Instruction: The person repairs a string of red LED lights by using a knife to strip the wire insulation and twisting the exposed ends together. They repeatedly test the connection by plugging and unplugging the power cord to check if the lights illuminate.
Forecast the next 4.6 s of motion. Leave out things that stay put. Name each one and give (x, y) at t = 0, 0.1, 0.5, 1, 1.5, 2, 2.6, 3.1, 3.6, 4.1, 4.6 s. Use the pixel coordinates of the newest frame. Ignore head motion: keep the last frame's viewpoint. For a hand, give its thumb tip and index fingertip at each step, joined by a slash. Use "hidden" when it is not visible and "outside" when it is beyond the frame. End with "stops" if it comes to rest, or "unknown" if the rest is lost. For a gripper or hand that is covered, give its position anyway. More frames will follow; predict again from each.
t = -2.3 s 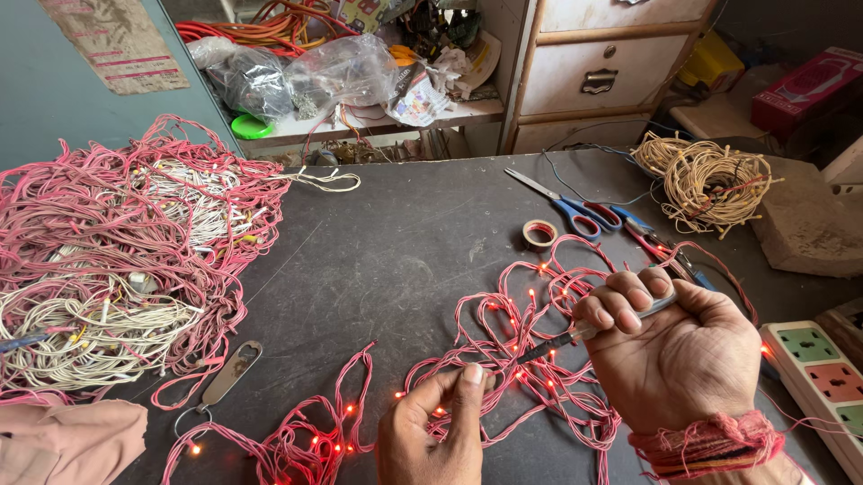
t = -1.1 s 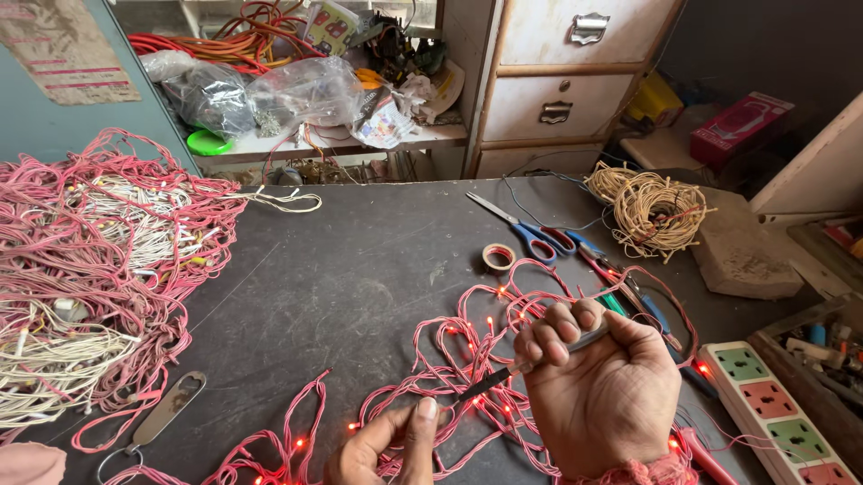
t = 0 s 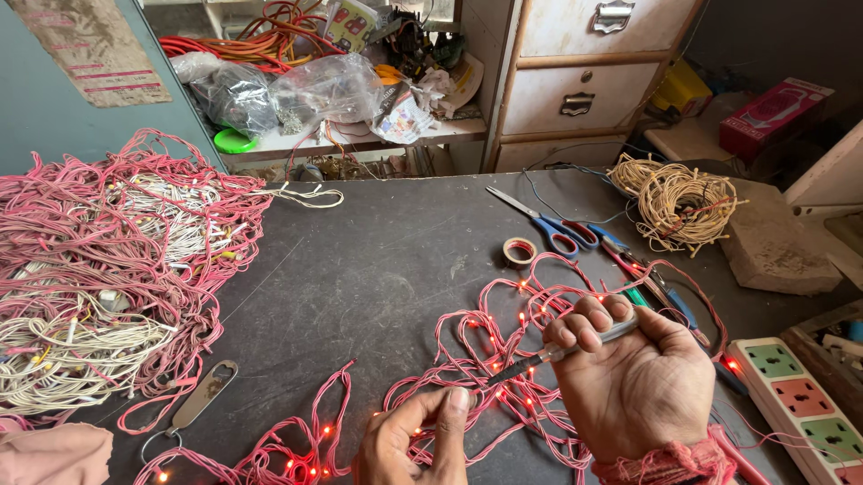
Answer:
clear-handled tester screwdriver: (552, 353) (552, 354) (548, 355) (553, 354) (553, 353) (553, 357) (568, 351) (589, 339) (529, 368) (527, 370) (562, 363)
lit red LED string: (502, 377) (502, 377) (500, 378) (502, 381) (501, 381) (501, 382) (503, 380) (502, 372) (486, 356) (485, 361) (498, 379)
left hand: (469, 390)/(452, 395) (468, 390)/(451, 393) (465, 392)/(449, 396) (467, 400)/(452, 403) (471, 402)/(460, 402) (468, 401)/(462, 401) (475, 390)/(467, 392) (461, 377)/(444, 382) (418, 377)/(431, 368) (440, 390)/(446, 382) (446, 385)/(445, 386)
right hand: (642, 307)/(629, 316) (641, 307)/(627, 319) (638, 304)/(626, 320) (640, 296)/(617, 310) (644, 295)/(619, 310) (641, 298)/(620, 315) (666, 302)/(656, 316) (691, 285)/(679, 293) (460, 402)/(481, 388) (467, 386)/(479, 388) (660, 291)/(644, 320)

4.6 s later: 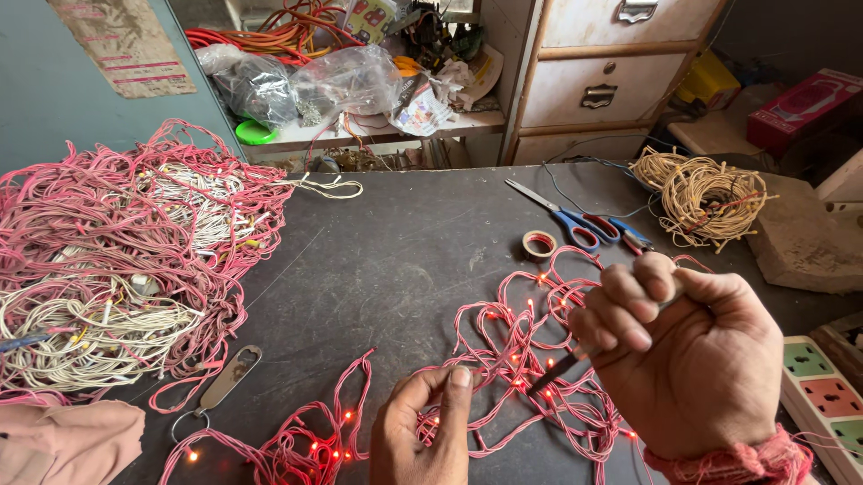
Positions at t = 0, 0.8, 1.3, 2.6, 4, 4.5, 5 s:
clear-handled tester screwdriver: (588, 348) (591, 336) (590, 335) (580, 338) (576, 338) (617, 316) (542, 367)
lit red LED string: (519, 364) (523, 370) (526, 367) (521, 362) (519, 361) (514, 360) (483, 363)
left hand: (468, 368)/(465, 369) (490, 373)/(483, 379) (493, 373)/(485, 377) (481, 388)/(477, 385) (486, 386)/(481, 384) (460, 368)/(456, 367) (425, 355)/(446, 351)
right hand: (692, 276)/(675, 305) (700, 284)/(686, 298) (699, 283)/(682, 298) (687, 281)/(656, 300) (672, 286)/(650, 294) (723, 254)/(698, 267) (494, 380)/(488, 363)

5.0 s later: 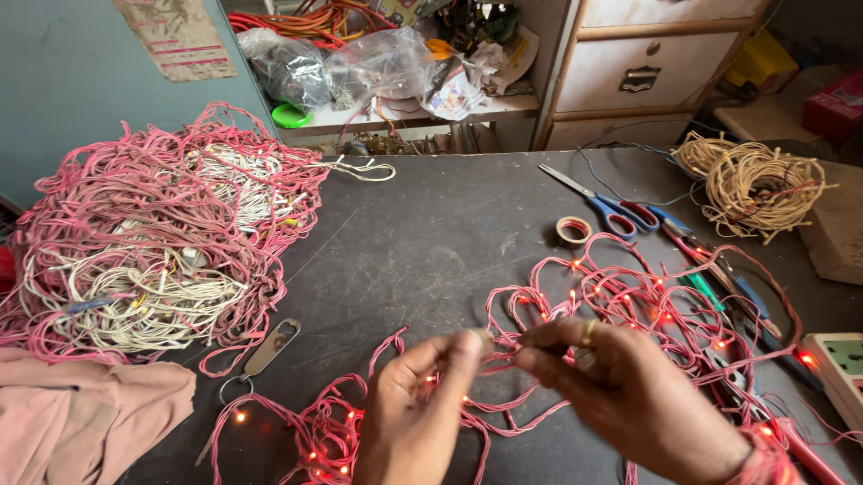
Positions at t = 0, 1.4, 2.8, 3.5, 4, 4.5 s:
clear-handled tester screwdriver: (585, 360) (571, 378) (571, 379) (588, 390) (592, 388) (611, 365)
left hand: (470, 341)/(489, 339) (473, 379)/(464, 360) (480, 378)/(434, 367) (477, 379)/(471, 370) (468, 365)/(465, 357) (476, 365)/(487, 361)
right hand: (536, 370)/(529, 353) (523, 397)/(520, 330) (526, 402)/(524, 362) (530, 389)/(505, 359) (521, 391)/(509, 370) (617, 328)/(597, 334)

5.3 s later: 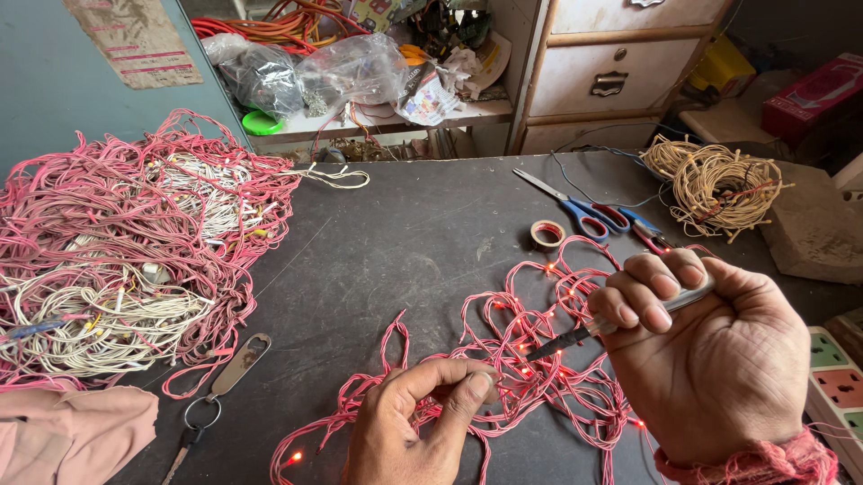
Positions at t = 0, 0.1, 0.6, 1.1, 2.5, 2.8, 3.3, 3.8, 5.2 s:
clear-handled tester screwdriver: (604, 323) (601, 327) (592, 333) (594, 330) (586, 333) (579, 343) (576, 342) (569, 348) (552, 314)
lit red LED string: (523, 368) (522, 369) (520, 372) (521, 371) (523, 374) (523, 372) (522, 363) (519, 370) (512, 351)
left hand: (482, 380)/(488, 379) (488, 381)/(492, 384) (490, 384)/(491, 381) (487, 383)/(489, 380) (489, 380)/(490, 382) (488, 385)/(490, 379) (485, 388)/(480, 385) (493, 386)/(483, 385) (475, 354)/(474, 351)
right hand: (712, 262)/(702, 279) (709, 262)/(697, 279) (702, 270)/(684, 288) (702, 267)/(685, 281) (682, 272)/(662, 289) (672, 285)/(651, 297) (661, 285)/(644, 297) (650, 292)/(636, 306) (619, 265)/(604, 274)

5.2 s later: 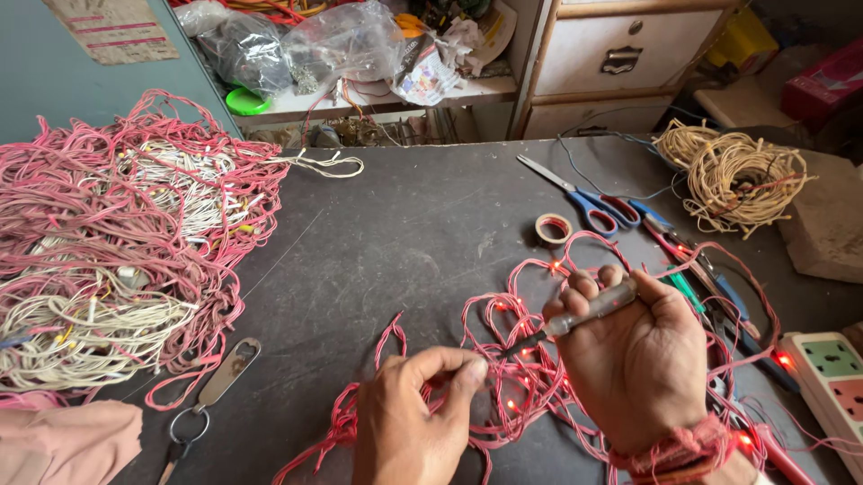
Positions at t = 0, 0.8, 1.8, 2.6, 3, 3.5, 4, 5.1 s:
clear-handled tester screwdriver: (560, 325) (547, 321) (548, 322) (547, 324) (547, 326) (547, 334) (547, 332) (609, 307)
left hand: (475, 367)/(473, 362) (467, 351)/(458, 353) (470, 361)/(456, 356) (469, 366)/(457, 362) (469, 367)/(457, 363) (467, 365)/(455, 361) (469, 362)/(453, 354) (456, 356)/(452, 360)
right hand: (636, 272)/(619, 283) (625, 271)/(609, 284) (633, 274)/(607, 286) (633, 273)/(604, 284) (619, 273)/(604, 289) (607, 279)/(596, 286) (622, 286)/(603, 288) (699, 257)/(675, 277)

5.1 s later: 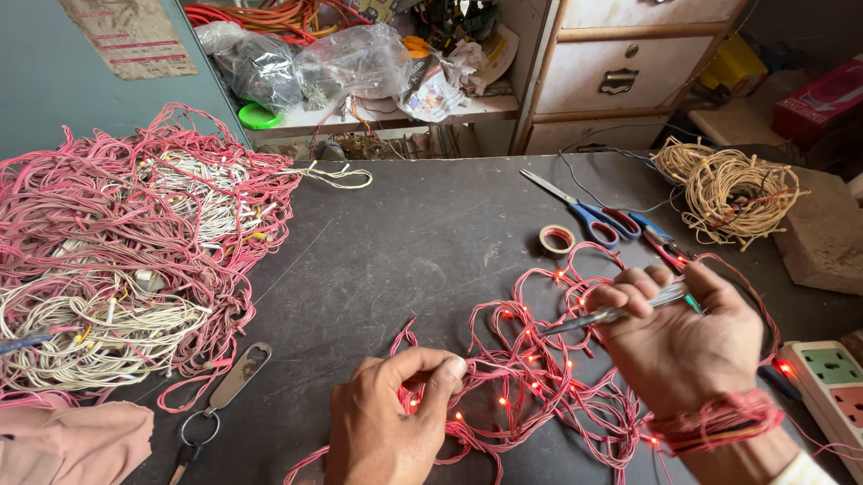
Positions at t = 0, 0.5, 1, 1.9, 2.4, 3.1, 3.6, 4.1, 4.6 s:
clear-handled tester screwdriver: (607, 314) (533, 359) (530, 361) (575, 338) (575, 339) (567, 345) stops
lit red LED string: (523, 370) (514, 337) (516, 335) (523, 379) stops
left hand: (462, 358)/(458, 363) (452, 350)/(442, 361) (455, 356)/(462, 361) (479, 360)/(480, 373) (479, 361)/(482, 378) (482, 364)/(479, 372) (480, 371)/(475, 380) (476, 369)/(473, 381) (476, 372)/(473, 389)
right hand: (691, 266)/(669, 285) (465, 383)/(473, 355) (478, 378)/(478, 369) (653, 291)/(641, 303) (655, 290)/(645, 307) (649, 295)/(633, 313) (639, 295)/(627, 312) (647, 290)/(625, 304) (655, 296)/(625, 311)

